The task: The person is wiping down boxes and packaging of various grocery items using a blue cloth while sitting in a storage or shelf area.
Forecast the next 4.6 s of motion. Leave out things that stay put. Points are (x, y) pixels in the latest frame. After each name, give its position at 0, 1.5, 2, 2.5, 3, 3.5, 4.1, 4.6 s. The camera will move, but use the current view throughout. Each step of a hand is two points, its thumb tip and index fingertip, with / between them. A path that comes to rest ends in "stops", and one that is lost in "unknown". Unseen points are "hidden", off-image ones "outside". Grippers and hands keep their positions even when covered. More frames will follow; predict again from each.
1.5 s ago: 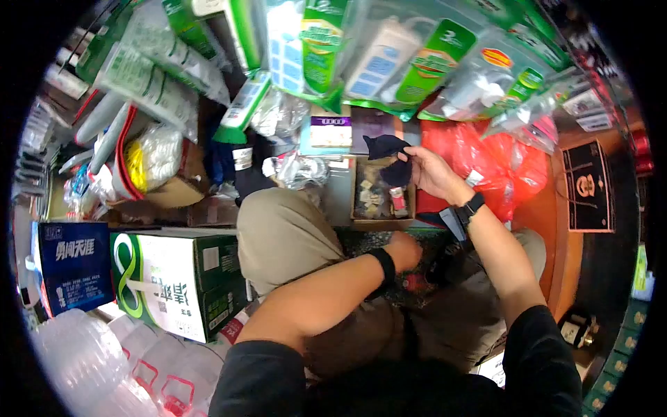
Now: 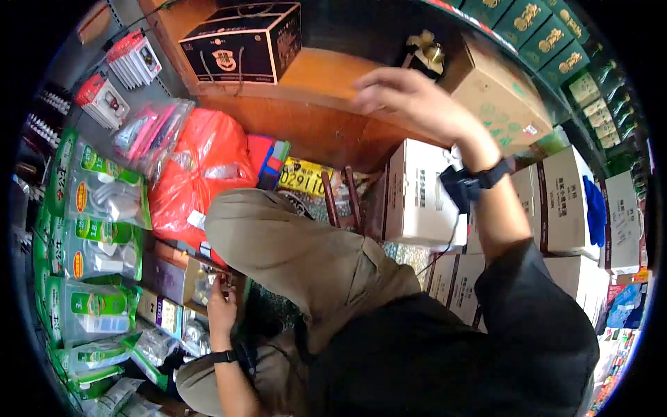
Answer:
blue cleaning cloth: (595, 212) (161, 348) (177, 279) (176, 250) (180, 232) (186, 234) (183, 230) (243, 259)
small open cardboard box of odds and ends: (212, 289) (212, 289) (212, 289) (212, 289) (212, 290) (262, 305) (287, 281) (284, 286)
left hand: (231, 289)/(221, 277) (208, 278)/(220, 265) (176, 282)/(178, 272) (191, 277)/(186, 278) (210, 314)/(209, 316) (240, 325)/(238, 322) (273, 295)/(272, 297) (218, 250)/(220, 254)
right hand: (368, 96)/(355, 88) (151, 216)/(172, 169) (180, 277)/(170, 265) (155, 238)/(172, 230) (148, 219)/(163, 227) (153, 224)/(169, 226) (161, 222)/(173, 219) (210, 265)/(213, 255)

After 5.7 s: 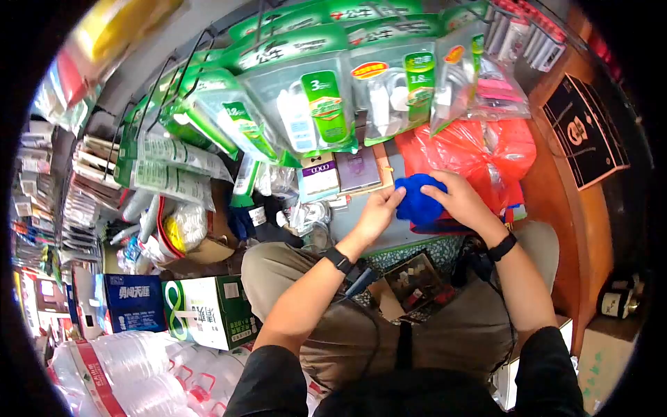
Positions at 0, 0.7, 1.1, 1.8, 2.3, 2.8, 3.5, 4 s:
blue cleaning cloth: (420, 199) (423, 202) (416, 190) (421, 205) (454, 188) (452, 190) (471, 199) (481, 189)
cream COCO box with purple band: (319, 173) (319, 173) (319, 173) (319, 173) (320, 170) (319, 169) (412, 188) (415, 182)
left hand: (403, 190)/(411, 194) (419, 213)/(416, 199) (413, 196)/(407, 186) (391, 164)/(393, 165) (339, 182)/(298, 185) (339, 181)/(300, 178) (408, 255)/(376, 163) (382, 206)/(393, 180)
right hand: (426, 189)/(429, 181) (426, 197)/(424, 196) (430, 190)/(428, 186) (432, 186)/(410, 199) (471, 167)/(446, 173) (469, 161)/(441, 164) (470, 159)/(437, 157) (481, 157)/(463, 151)

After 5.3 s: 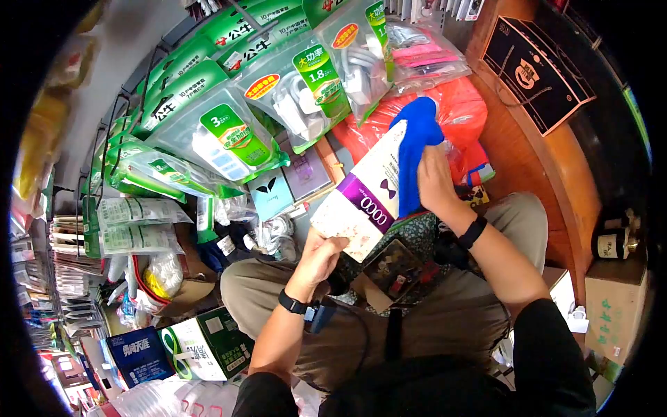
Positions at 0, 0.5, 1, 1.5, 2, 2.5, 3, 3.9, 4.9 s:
blue cleaning cloth: (415, 146) (444, 138) (423, 149) (425, 156) (341, 204) (371, 215) (397, 185) (373, 244) (377, 198)
cream COCO box with purple band: (365, 195) (344, 212) (325, 210) (328, 210) (356, 228) (391, 252) (386, 226) (316, 192) (369, 234)
left hand: (344, 242)/(347, 201) (285, 231)/(302, 203) (278, 228)/(289, 205) (279, 222)/(291, 203) (332, 208)/(351, 193) (370, 234)/(382, 220) (403, 243)/(389, 209) (311, 209)/(312, 195) (373, 226)/(355, 208)
right hand: (419, 152)/(416, 134) (472, 123)/(439, 111) (448, 128)/(416, 128) (447, 133)/(418, 136) (346, 247)/(336, 190) (358, 172)/(365, 171) (410, 130)/(393, 153) (389, 203)/(366, 207) (376, 199)/(377, 171)

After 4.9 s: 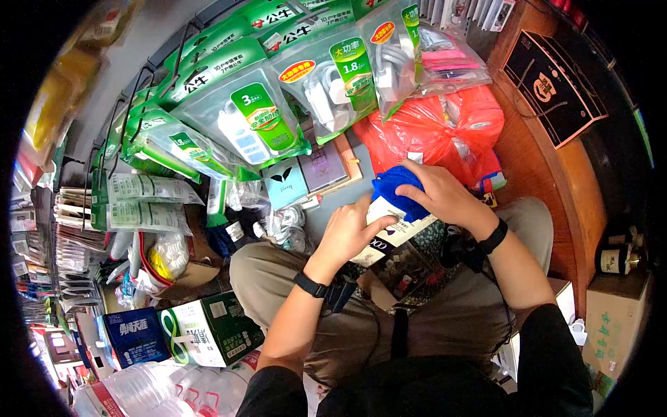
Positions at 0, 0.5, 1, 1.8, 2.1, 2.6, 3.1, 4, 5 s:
blue cleaning cloth: (399, 191) (394, 181) (399, 189) (434, 147) (402, 181) (391, 172) (413, 194) (408, 201) (360, 208)
cream COCO box with purple band: (388, 226) (379, 218) (368, 194) (376, 178) (391, 219) (375, 211) (347, 180) (364, 189) (386, 185)
left hand: (392, 219)/(375, 200) (380, 206)/(370, 203) (353, 190)/(355, 180) (303, 186)/(303, 163) (384, 217)/(372, 199) (366, 197)/(358, 199) (330, 183)/(333, 172) (338, 183)/(339, 172) (360, 209)/(386, 186)
right hand: (399, 192)/(400, 165) (401, 178)/(400, 158) (402, 182)/(396, 168) (426, 138)/(421, 144) (401, 186)/(401, 163) (400, 174)/(403, 154) (411, 188)/(412, 192) (406, 184)/(376, 183) (372, 249)/(354, 208)

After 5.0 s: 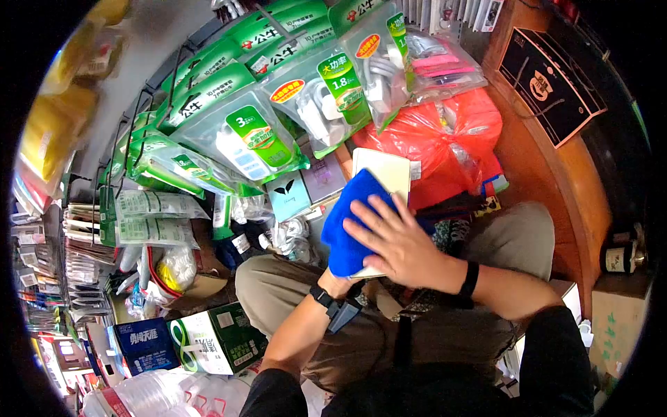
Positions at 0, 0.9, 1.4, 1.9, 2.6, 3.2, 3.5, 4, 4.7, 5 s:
blue cleaning cloth: (354, 222) (422, 176) (407, 227) (407, 178) (357, 251) (439, 194) (384, 196) (420, 182) (442, 232) (458, 251)
cream COCO box with purple band: (379, 198) (363, 204) (401, 254) (379, 220) (379, 211) (370, 208) (401, 250) (390, 221) (378, 196) (387, 221)
left hand: (354, 223)/(380, 199) (329, 194)/(379, 184) (380, 218)/(416, 223) (360, 225)/(384, 217) (360, 204)/(387, 205) (365, 213)/(368, 199) (401, 235)/(403, 223) (388, 225)/(387, 210) (345, 205)/(343, 192) (374, 229)/(379, 217)
right hand: (368, 261)/(348, 223) (419, 178)/(424, 165) (385, 190)/(397, 186) (405, 171)/(417, 165) (358, 266)/(361, 253) (451, 152)/(448, 158) (386, 209)/(391, 200) (420, 154)/(429, 153) (407, 206)/(399, 207) (419, 244)/(430, 238)

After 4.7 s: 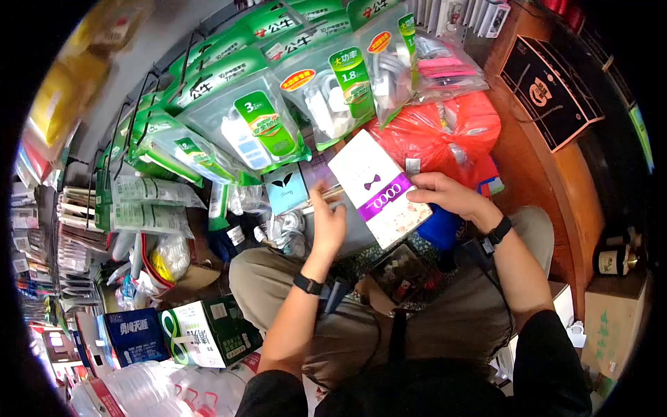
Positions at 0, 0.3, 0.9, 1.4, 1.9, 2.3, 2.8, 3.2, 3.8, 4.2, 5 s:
blue cleaning cloth: (442, 226) (456, 246) (460, 228) (437, 218) (485, 150) (486, 157) (490, 158) (499, 173) (556, 230) (531, 217) (487, 265)
cream COCO box with purple band: (379, 189) (386, 215) (399, 225) (412, 167) (479, 108) stops
left hand: (346, 196)/(345, 184) (373, 223)/(378, 211) (373, 223)/(382, 216) (363, 190)/(373, 189) (379, 195)/(389, 203) (386, 201)/(394, 208) (390, 205)/(398, 212) (383, 213)/(387, 216) (316, 186)/(327, 198) (317, 186)/(330, 195) (321, 187)/(328, 188)
right hand: (408, 199)/(400, 201) (418, 238)/(428, 234) (431, 206)/(432, 202) (428, 173)/(420, 181) (490, 115)/(480, 122) (491, 120)/(482, 128) (494, 121)/(488, 132) (504, 128)/(492, 144) (535, 274)/(527, 267) (519, 246)/(511, 239) (446, 334)/(455, 332)

